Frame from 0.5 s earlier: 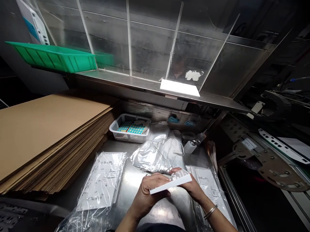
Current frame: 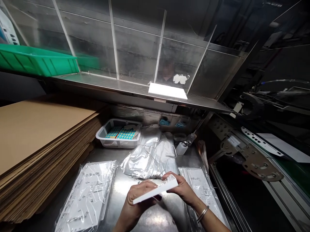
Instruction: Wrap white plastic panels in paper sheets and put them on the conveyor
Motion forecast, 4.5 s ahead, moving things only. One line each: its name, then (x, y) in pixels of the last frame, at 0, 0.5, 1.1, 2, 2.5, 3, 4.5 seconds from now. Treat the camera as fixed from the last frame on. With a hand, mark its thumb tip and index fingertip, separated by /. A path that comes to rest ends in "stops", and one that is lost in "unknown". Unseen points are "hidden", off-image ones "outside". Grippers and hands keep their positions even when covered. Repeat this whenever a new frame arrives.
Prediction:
stack of white plastic panels: (156, 190) (162, 177) (162, 176) (159, 180) (137, 198) (117, 208) (127, 198)
left hand: (156, 195)/(159, 189) (147, 166)/(156, 170) (141, 173)/(144, 175) (142, 177)/(142, 171) (134, 205)/(129, 190) (110, 222)/(113, 210) (120, 229)/(125, 218)
right hand: (167, 191)/(164, 181) (171, 167)/(166, 168) (166, 176)/(162, 174) (161, 183)/(157, 181) (147, 173)/(148, 182) (138, 172)/(139, 171) (138, 220)/(128, 214)

